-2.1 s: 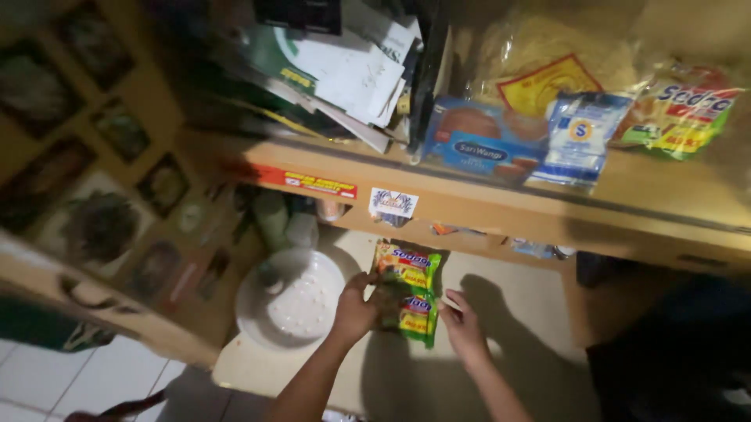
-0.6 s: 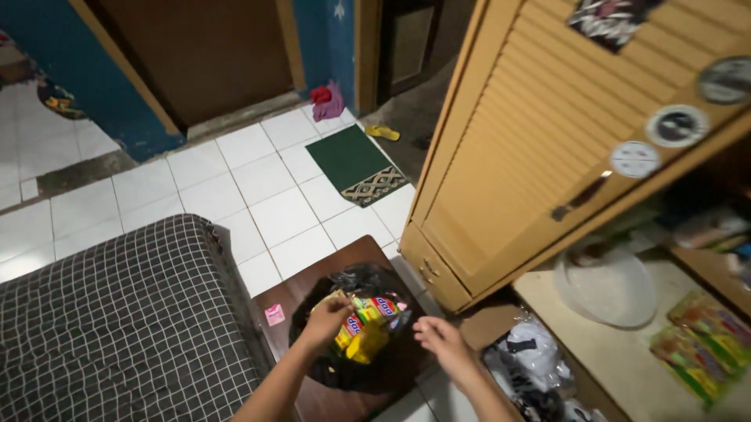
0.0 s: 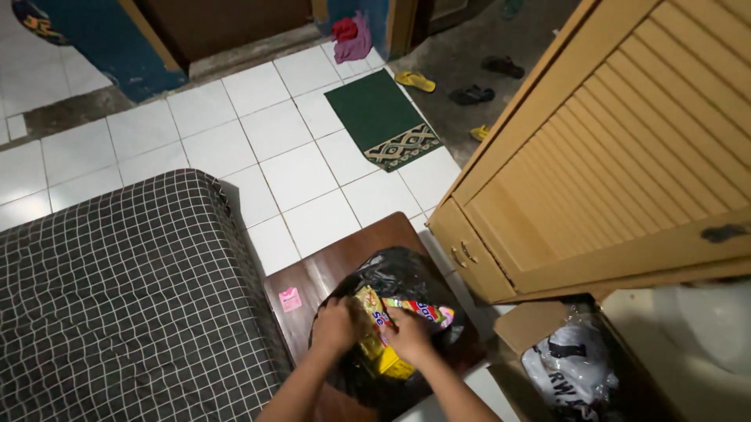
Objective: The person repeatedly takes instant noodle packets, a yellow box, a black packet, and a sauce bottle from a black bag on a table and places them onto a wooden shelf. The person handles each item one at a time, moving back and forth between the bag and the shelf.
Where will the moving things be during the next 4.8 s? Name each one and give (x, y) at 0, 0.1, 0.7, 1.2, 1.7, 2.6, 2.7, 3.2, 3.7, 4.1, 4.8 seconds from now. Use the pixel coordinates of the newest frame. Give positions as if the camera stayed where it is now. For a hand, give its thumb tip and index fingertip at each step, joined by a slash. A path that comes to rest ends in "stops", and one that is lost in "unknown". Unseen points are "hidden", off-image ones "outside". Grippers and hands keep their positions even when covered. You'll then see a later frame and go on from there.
green Sedaap instant noodle packet: (373, 316) (373, 313) (368, 313) (387, 322) outside hidden hidden hidden hidden hidden hidden
left hand: (361, 318)/(350, 301) (359, 314)/(350, 298) (362, 314)/(348, 298) (374, 311)/(372, 308) (593, 410)/(592, 397) outside unknown
right hand: (382, 327)/(388, 310) (377, 328)/(384, 308) (376, 327)/(384, 299) (428, 333)/(432, 320) outside/(609, 398) outside outside unknown

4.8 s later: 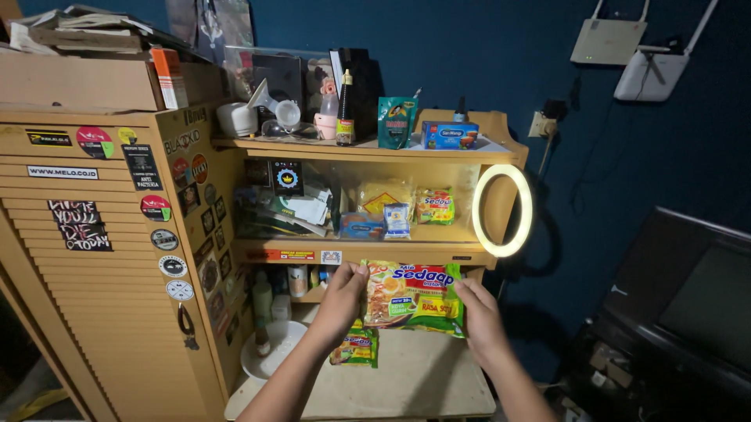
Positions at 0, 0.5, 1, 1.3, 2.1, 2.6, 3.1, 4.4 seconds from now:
green Sedaap instant noodle packet: (413, 298) (416, 304) (425, 315) (431, 321) (389, 340) (356, 357) (359, 358) (356, 342)
left hand: (365, 268)/(368, 279) (367, 275)/(371, 286) (378, 287)/(380, 299) (387, 294)/(389, 304) (358, 324)/(357, 328) (338, 354)/(326, 346) (345, 354)/(336, 345) (313, 347)/(310, 341)
right hand: (459, 284)/(450, 289) (462, 289)/(451, 295) (470, 302)/(460, 309) (476, 310)/(464, 314) (413, 342)/(413, 331) (370, 360)/(375, 348) (370, 368)/(379, 354) (373, 341)/(376, 336)

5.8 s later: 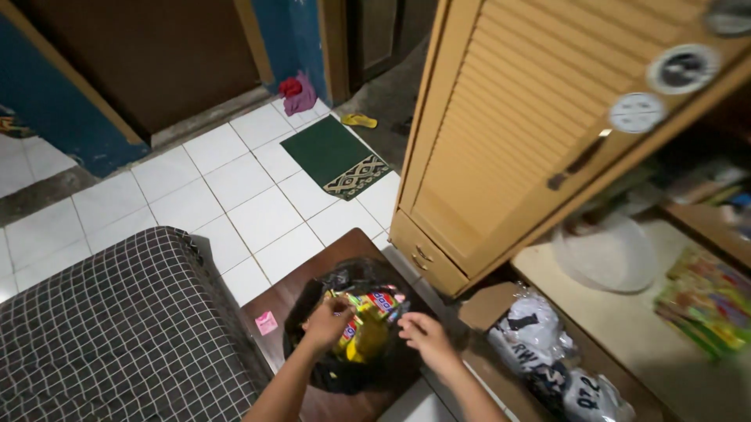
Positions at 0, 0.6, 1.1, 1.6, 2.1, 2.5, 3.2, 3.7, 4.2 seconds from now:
green Sedaap instant noodle packet: (378, 304) (374, 302) (364, 301) (351, 293) (424, 273) (713, 302) outside outside outside
left hand: (353, 309)/(346, 305) (355, 289)/(350, 275) (355, 303)/(347, 301) (338, 305)/(325, 286) (408, 256)/(416, 255) (706, 258)/(701, 273) outside unknown
right hand: (407, 324)/(402, 320) (381, 308)/(390, 299) (376, 305)/(384, 303) (371, 302)/(373, 282) (463, 281)/(486, 248) outside outside unknown

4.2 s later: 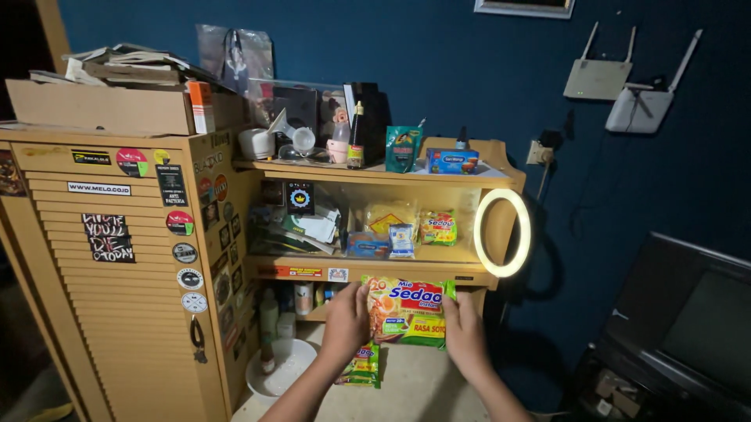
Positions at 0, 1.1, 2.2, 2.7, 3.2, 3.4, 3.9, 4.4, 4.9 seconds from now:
green Sedaap instant noodle packet: (407, 311) (401, 318) (390, 332) (389, 341) (406, 343) (420, 342) (416, 368) (409, 358) (403, 355)
left hand: (364, 286)/(365, 294) (353, 292)/(363, 299) (342, 306)/(346, 314) (347, 316)/(351, 327) (372, 323)/(376, 333) (388, 325)/(390, 336) (402, 368)/(391, 361) (400, 351)/(391, 343) (398, 357)/(397, 352)
right hand: (445, 300)/(447, 301) (443, 324)/(440, 304) (435, 335)/(427, 323) (431, 344)/(423, 337) (435, 345)/(433, 337) (443, 342)/(440, 337) (434, 372)/(437, 366) (419, 369)/(424, 360) (415, 363)/(423, 353)

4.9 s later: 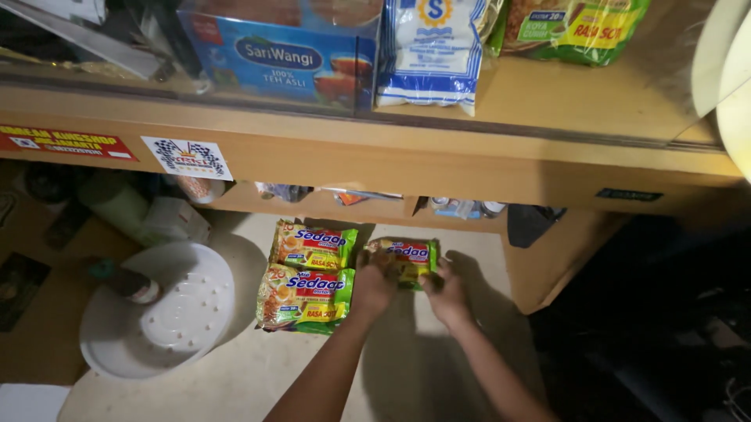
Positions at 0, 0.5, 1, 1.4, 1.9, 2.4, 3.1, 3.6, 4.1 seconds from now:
green Sedaap instant noodle packet: (401, 263) (397, 280) stops
left hand: (391, 268)/(391, 257) (365, 293)/(364, 274) (204, 385)/(216, 336) outside unknown
right hand: (421, 279)/(438, 259) (425, 315)/(437, 284) (431, 360)/(426, 321) outside outside outside outside outside outside

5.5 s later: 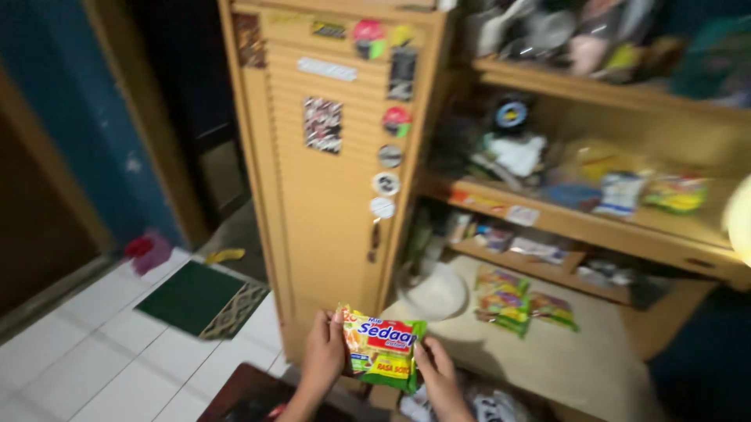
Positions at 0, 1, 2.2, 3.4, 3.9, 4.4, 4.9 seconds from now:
green Sedaap instant noodle packet: (380, 348) (729, 377) (690, 316) (557, 333) (549, 331) (547, 327) (559, 320)
left hand: (337, 314)/(337, 323) (657, 316)/(631, 323) (640, 269)/(628, 275) (543, 319)/(538, 318) (538, 324)/(528, 312) (539, 327)/(537, 319) (528, 308)/(518, 299)
right hand: (418, 347)/(412, 342) outside/(741, 376) (735, 329)/(714, 326) (573, 352)/(572, 347) (564, 349)/(563, 340) (566, 351)/(565, 345) (594, 338)/(589, 331)

